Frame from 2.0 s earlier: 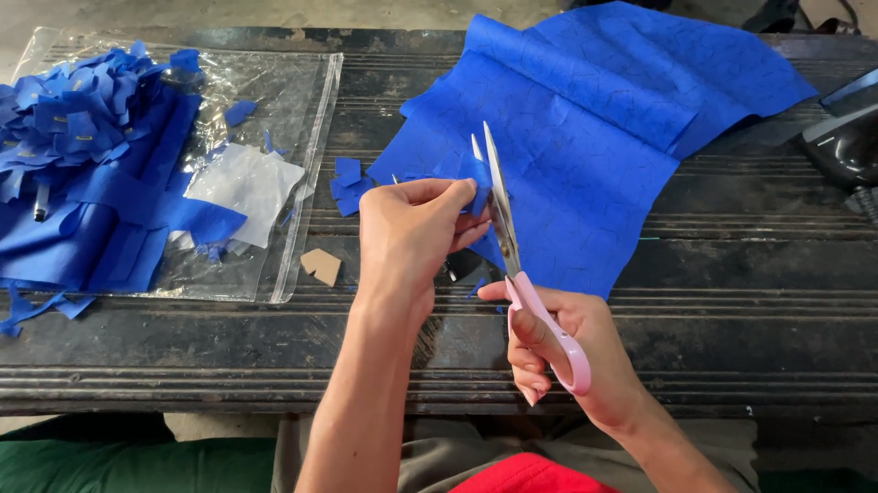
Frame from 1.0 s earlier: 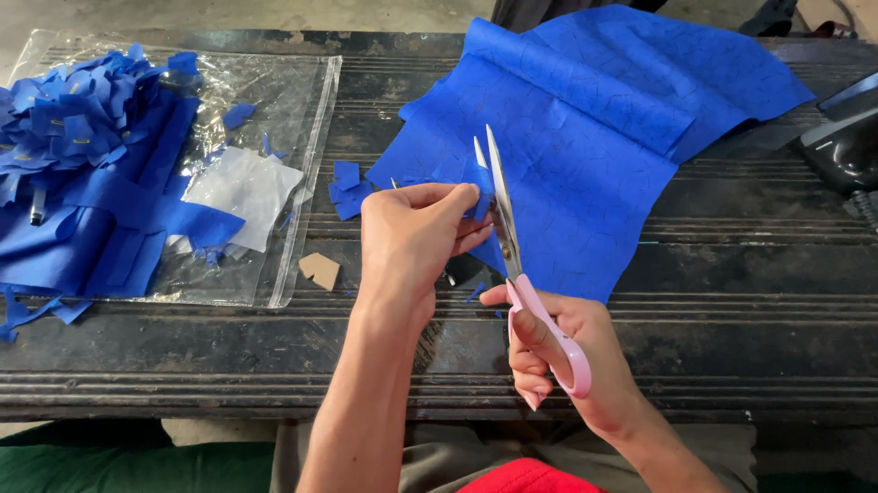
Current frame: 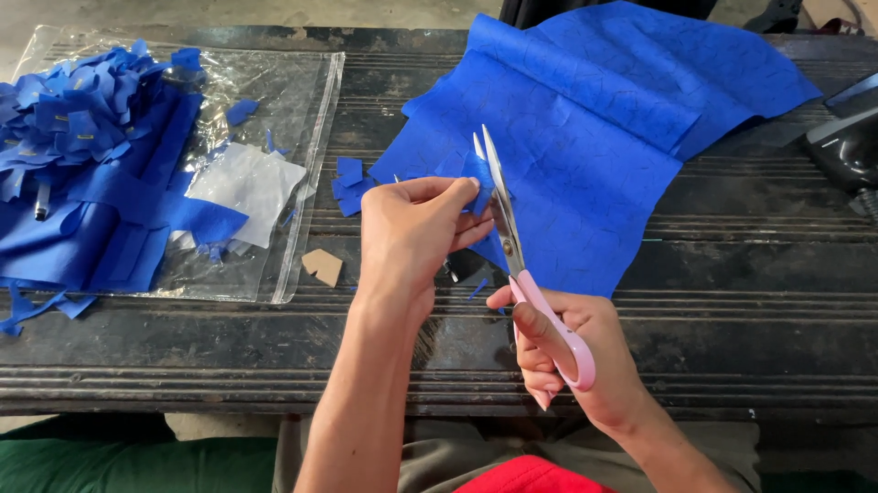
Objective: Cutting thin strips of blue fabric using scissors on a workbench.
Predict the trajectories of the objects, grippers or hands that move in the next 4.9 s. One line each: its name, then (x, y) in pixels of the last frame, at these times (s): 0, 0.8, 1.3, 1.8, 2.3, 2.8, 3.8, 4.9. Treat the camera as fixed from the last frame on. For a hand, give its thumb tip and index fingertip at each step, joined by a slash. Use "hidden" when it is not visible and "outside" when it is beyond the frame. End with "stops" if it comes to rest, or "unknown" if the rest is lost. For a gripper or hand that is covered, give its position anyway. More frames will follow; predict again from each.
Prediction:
small notched blue fabric piece: (476, 183) (467, 164) (461, 155) (452, 150) (493, 173) (493, 172) (494, 170) (473, 160)
left hand: (474, 187)/(487, 199) (467, 173)/(462, 179) (462, 171)/(441, 165) (449, 162)/(442, 166) (495, 183)/(487, 185) (500, 182)/(490, 182) (500, 178)/(489, 181) (463, 157)/(461, 155)
right hand: (512, 303)/(489, 308) (517, 302)/(490, 293) (501, 317)/(475, 304) (501, 324)/(475, 300) (515, 299)/(483, 290) (517, 302)/(482, 293) (522, 299)/(493, 299) (521, 308)/(482, 296)

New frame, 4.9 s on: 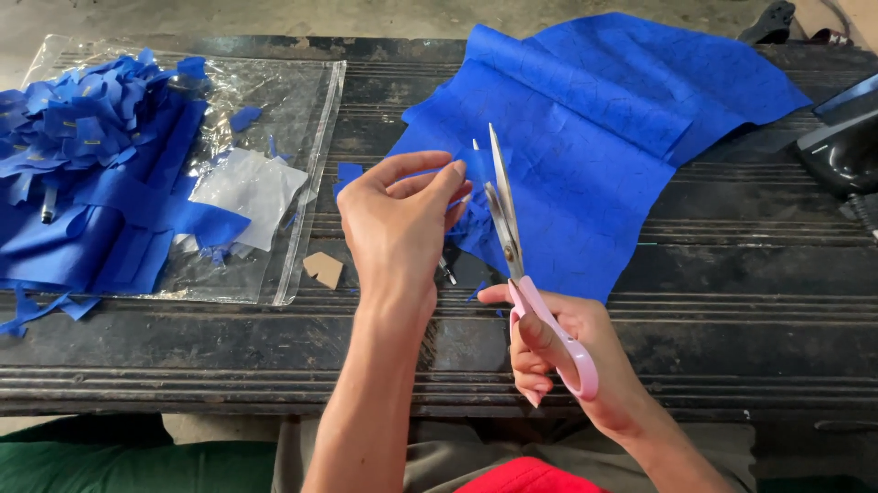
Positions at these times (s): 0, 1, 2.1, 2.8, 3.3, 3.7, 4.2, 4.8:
pink-handled scissors: (514, 264) (513, 264) (513, 263) (541, 227) (564, 156) (556, 173) (523, 224) (513, 253)
small notched blue fabric piece: (469, 167) (485, 179) (482, 178) (471, 184) (490, 217) (487, 217) (464, 181) (466, 147)
left hand: (459, 164)/(458, 162) (482, 177)/(481, 175) (480, 174)/(477, 174) (465, 178)/(465, 177) (479, 216)/(489, 202) (489, 209)/(486, 212) (475, 189)/(458, 182) (475, 156)/(457, 158)
right hand: (516, 310)/(479, 299) (517, 313)/(475, 302) (514, 304)/(484, 310) (521, 278)/(496, 260) (508, 217)/(528, 180) (498, 235)/(521, 203) (483, 281)/(496, 256) (505, 303)/(476, 288)

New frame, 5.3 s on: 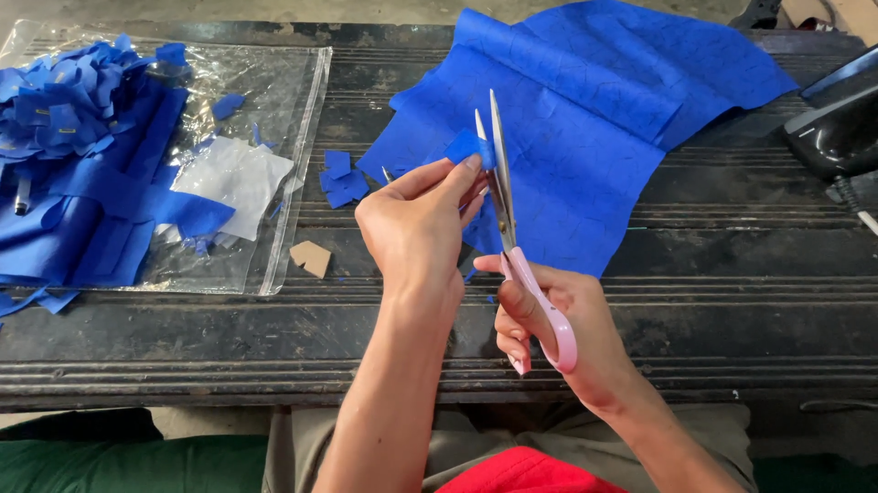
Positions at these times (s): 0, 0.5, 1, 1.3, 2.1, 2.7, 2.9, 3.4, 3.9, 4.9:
pink-handled scissors: (508, 234) (510, 234) (512, 234) (513, 234) (529, 233) (523, 234) (521, 231) (521, 231) (521, 233) (508, 241)
small notched blue fabric piece: (469, 149) (473, 154) (475, 152) (474, 151) (427, 166) (355, 182) stops
small rectangular blue fabric piece: hidden hidden hidden hidden hidden hidden hidden hidden (433, 145) (435, 178)
left hand: (479, 157)/(459, 163) (485, 164)/(464, 166) (491, 164)/(469, 168) (490, 162)/(469, 168) (429, 175)/(427, 178) (330, 180)/(301, 184) (386, 162)/(384, 167) (441, 176)/(433, 144) (428, 153)/(425, 141) (439, 191)/(434, 184)
right hand: (502, 278)/(474, 268) (504, 276)/(476, 272) (508, 277)/(480, 276) (507, 276)/(483, 281) (510, 266)/(495, 275) (502, 276)/(490, 276) (497, 273)/(490, 273) (496, 272)/(492, 269) (496, 276)/(493, 274) (483, 287)/(483, 284)

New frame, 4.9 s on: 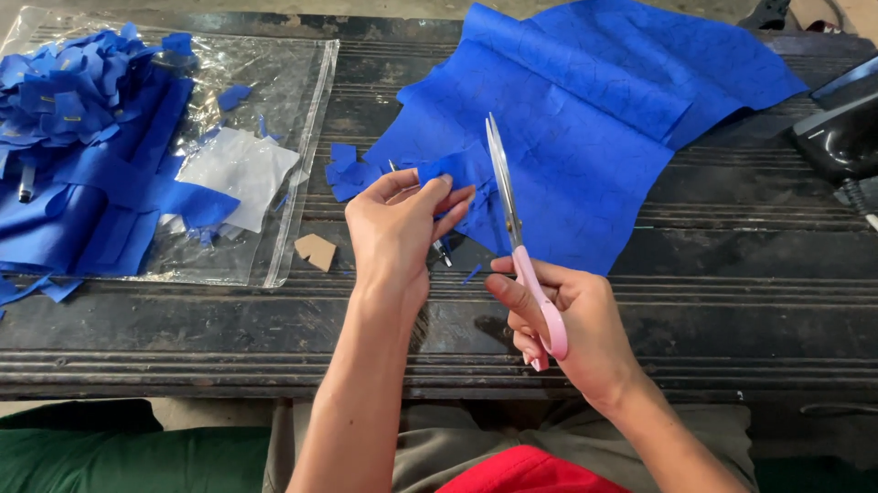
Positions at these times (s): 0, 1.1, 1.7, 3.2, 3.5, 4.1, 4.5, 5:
pink-handled scissors: (516, 236) (509, 235) (507, 218) (517, 211) (513, 221) stops
small rectangular blue fabric piece: (443, 171) (463, 172) (466, 166) (469, 137) (469, 137) (478, 141) stops
left hand: (447, 184)/(441, 177) (464, 171)/(460, 172) (463, 170)/(460, 167) (468, 148)/(455, 142) (471, 142)/(452, 138) (480, 144)/(465, 145) stops
right hand: (489, 281)/(489, 279) (487, 281)/(477, 272) (479, 264)/(476, 259) (495, 250)/(486, 256) (495, 265)/(482, 262) (496, 271)/(479, 260) (500, 266)/(483, 262) (500, 265)/(488, 271)

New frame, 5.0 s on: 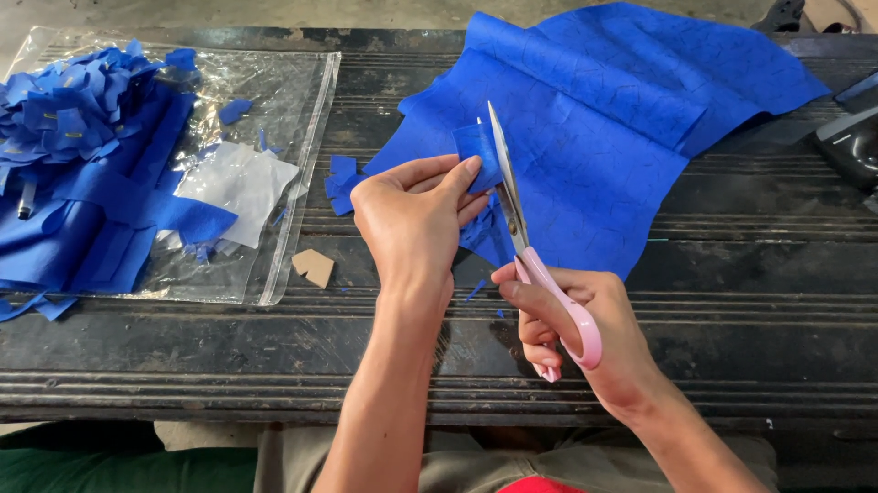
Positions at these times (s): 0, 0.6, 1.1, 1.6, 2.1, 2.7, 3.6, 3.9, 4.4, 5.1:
pink-handled scissors: (520, 237) (519, 242) (517, 246) (518, 245) (528, 243) (521, 243) (519, 210) (519, 221) (520, 230) (515, 231)
small rectangular blue fabric piece: (479, 153) (476, 159) (473, 164) (472, 164) (462, 166) (463, 171) (455, 141) (451, 143) (445, 145) (460, 173)
left hand: (480, 158)/(467, 160) (478, 163)/(466, 163) (476, 168)/(464, 169) (476, 165)/(464, 168) (458, 172)/(455, 168) (465, 186)/(456, 164) (463, 154)/(434, 177) (463, 152)/(437, 180) (455, 152)/(438, 179) (474, 178)/(458, 194)
right hand: (504, 284)/(492, 290) (503, 284)/(496, 299) (502, 287)/(496, 307) (499, 288)/(509, 316) (505, 283)/(515, 313) (495, 281)/(498, 306) (500, 256)/(498, 261) (503, 265)/(499, 270) (506, 274)/(490, 278) (498, 277)/(487, 279)

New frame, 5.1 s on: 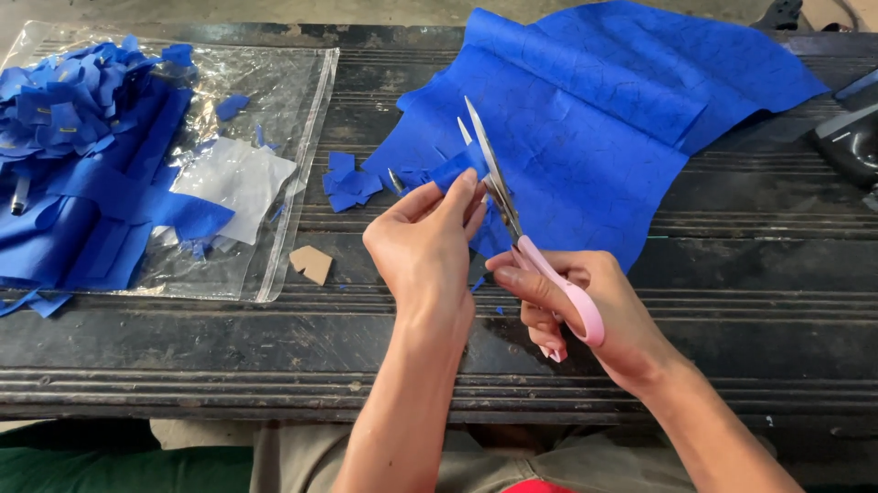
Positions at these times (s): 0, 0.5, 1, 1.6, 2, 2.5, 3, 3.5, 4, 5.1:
small rectangular blue fabric piece: (458, 167) (456, 169) (457, 167) (457, 167) (455, 166) (452, 171) (449, 166) (456, 166) (458, 165) (440, 169)
left hand: (473, 172)/(457, 188) (470, 173)/(458, 205) (473, 173)/(454, 188) (472, 173)/(456, 193) (471, 170)/(451, 192) (469, 176)/(443, 189) (466, 170)/(441, 196) (471, 170)/(448, 196) (473, 170)/(454, 193) (453, 180)/(445, 186)
right hand: (497, 272)/(486, 275) (500, 275)/(486, 279) (499, 279)/(483, 280) (502, 274)/(494, 290) (499, 275)/(546, 311) (497, 276)/(548, 313) (501, 280)/(490, 290) (500, 279)/(486, 287) (501, 275)/(489, 286) (493, 269)/(527, 303)

